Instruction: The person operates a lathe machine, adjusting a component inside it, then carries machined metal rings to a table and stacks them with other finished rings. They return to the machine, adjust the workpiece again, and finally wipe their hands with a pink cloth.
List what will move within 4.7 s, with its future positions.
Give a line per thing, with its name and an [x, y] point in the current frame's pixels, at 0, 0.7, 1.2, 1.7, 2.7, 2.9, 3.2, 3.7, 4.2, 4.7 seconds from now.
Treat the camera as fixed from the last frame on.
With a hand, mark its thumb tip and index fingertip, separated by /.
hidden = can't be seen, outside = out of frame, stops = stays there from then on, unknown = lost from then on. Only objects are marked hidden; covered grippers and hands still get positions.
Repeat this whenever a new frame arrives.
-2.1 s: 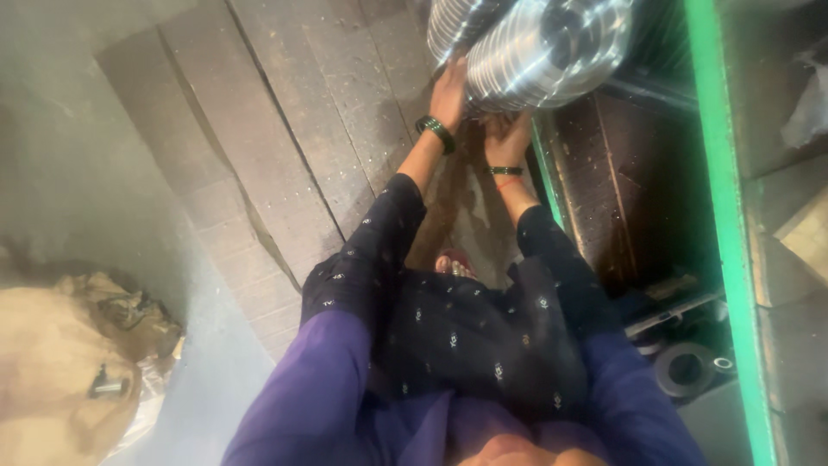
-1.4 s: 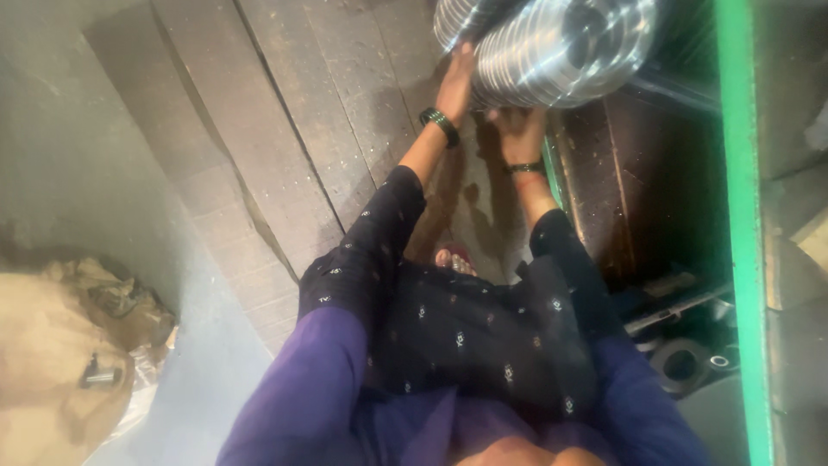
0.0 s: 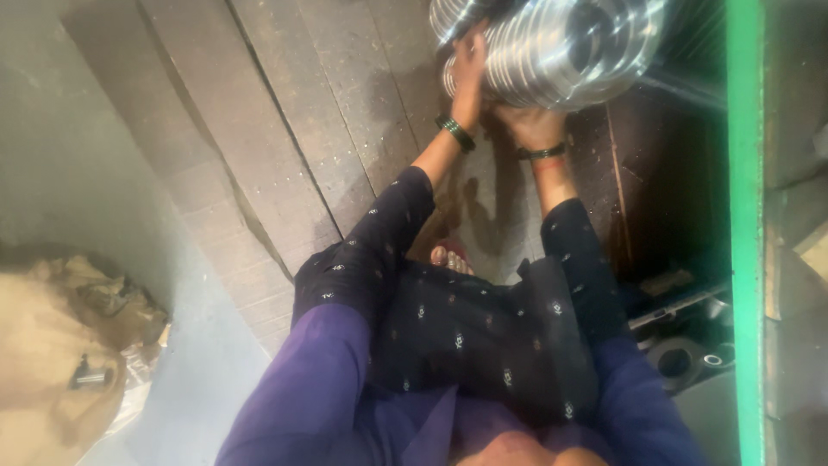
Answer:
tall stack of shiny metal rings: [556, 54] [551, 53] [536, 41] [536, 41] [536, 41] [536, 41] [536, 41] [536, 41] hidden hidden
left hand: [485, 6]/outside [478, 21]/outside outside outside [416, 418]/[406, 389] outside/[569, 458] outside outside outside outside
right hand: [477, 90]/[528, 30] [483, 102]/[510, 62] [485, 129]/[547, 86] [468, 270]/[491, 241] [514, 381]/[531, 335] outside outside outside outside outside

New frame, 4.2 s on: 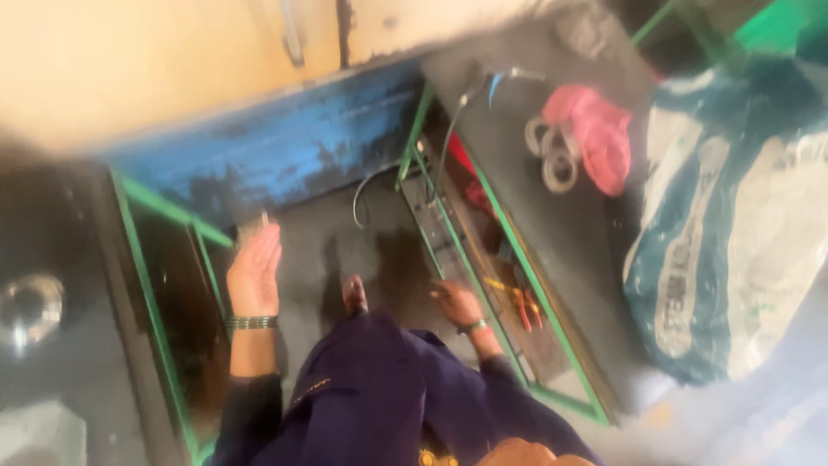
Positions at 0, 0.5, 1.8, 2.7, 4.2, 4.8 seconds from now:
cream sliding lathe door with black handle: [181, 65] [181, 65] outside outside outside outside
dull grey metal ring: [559, 171] [559, 171] [559, 173] [558, 177] [290, 53] [304, 94]
left hand: [254, 246]/[266, 231] [246, 62]/[242, 48] [199, 22]/[216, 12] [249, 8]/[279, 44] [44, 71]/outside outside
right hand: [433, 295]/[433, 280] [510, 215]/[517, 210] [536, 180]/[557, 187] [550, 180]/[569, 194] [324, 89]/[319, 77] [335, 128]/[329, 118]

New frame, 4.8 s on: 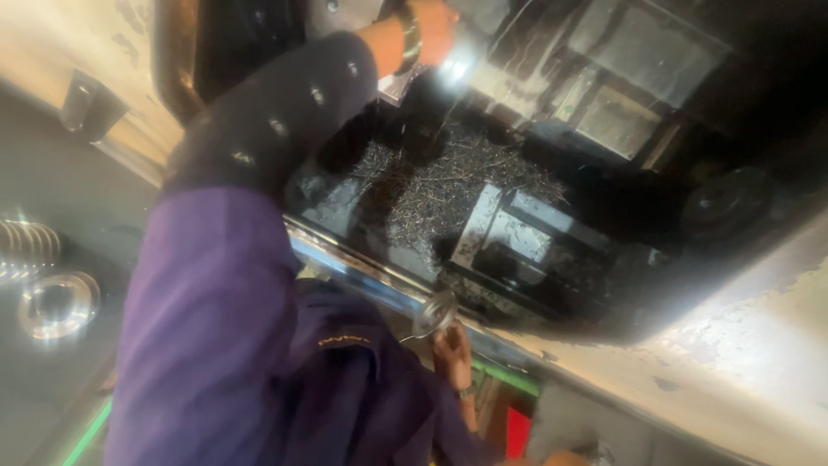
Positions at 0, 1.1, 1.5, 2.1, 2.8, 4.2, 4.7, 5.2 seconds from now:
cream sliding lathe door with black handle: [71, 58] [71, 58] [44, 12] [53, 25] [70, 37] [100, 45] [298, 104] [409, 204]
dull grey metal ring: [436, 313] [445, 56] [441, 43] [439, 44] [446, 56] [459, 66] hidden hidden
shiny machined metal ring: [455, 62] hidden hidden [51, 301] [51, 301] [51, 301] hidden hidden
left hand: [423, 52]/[428, 39] [118, 178]/[83, 192] [120, 121]/[78, 120] [109, 133]/[72, 136] [125, 133]/[89, 134] [132, 132]/[154, 151] [290, 194]/[290, 203] [486, 292]/[469, 269]
right hand: [439, 336]/[443, 320] [433, 89]/[445, 79] [420, 76]/[440, 59] [423, 74]/[459, 28] [452, 51]/[462, 43] [465, 97]/[482, 100] outside unknown

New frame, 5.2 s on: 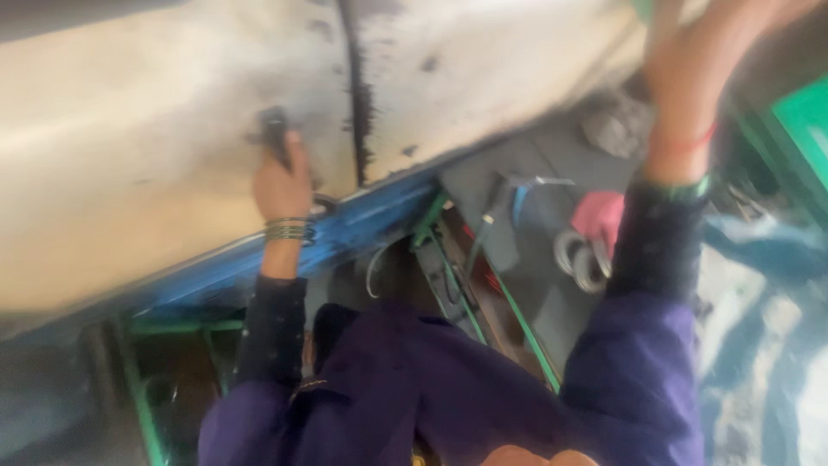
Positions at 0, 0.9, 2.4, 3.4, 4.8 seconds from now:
cream sliding lathe door with black handle: [181, 142] [152, 174] stops
shiny machined metal ring: hidden hidden outside [34, 436] outside
left hand: [288, 135]/[275, 141] [242, 183]/[235, 190] outside outside outside

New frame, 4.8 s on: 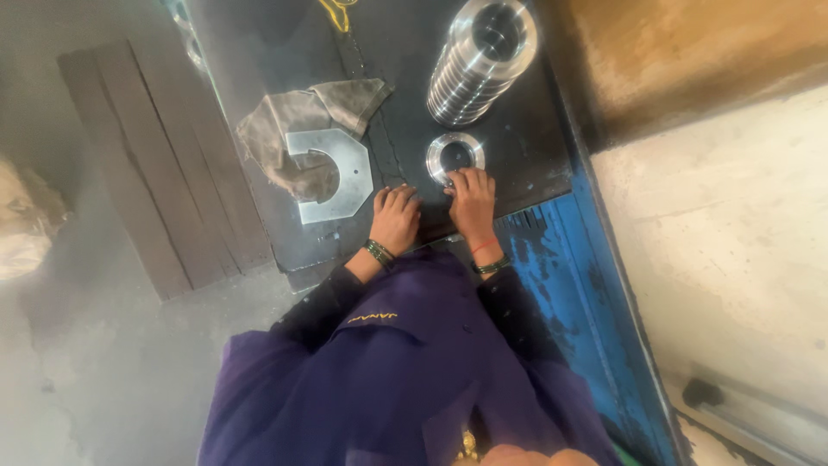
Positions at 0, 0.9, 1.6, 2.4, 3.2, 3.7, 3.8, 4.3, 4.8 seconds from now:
left hand: [416, 214]/[419, 198] [361, 166]/[354, 152] [358, 172]/[351, 157] [300, 210]/[286, 206] [422, 264]/[414, 244] [548, 388]/[562, 374] [557, 395]/[570, 381] [528, 355]/[538, 342] [610, 457]/[617, 449]
right hand: [450, 187]/[450, 173] [450, 187]/[457, 177] [448, 185]/[452, 177] [478, 220]/[492, 218] [595, 378]/[604, 372] outside outside outside outside

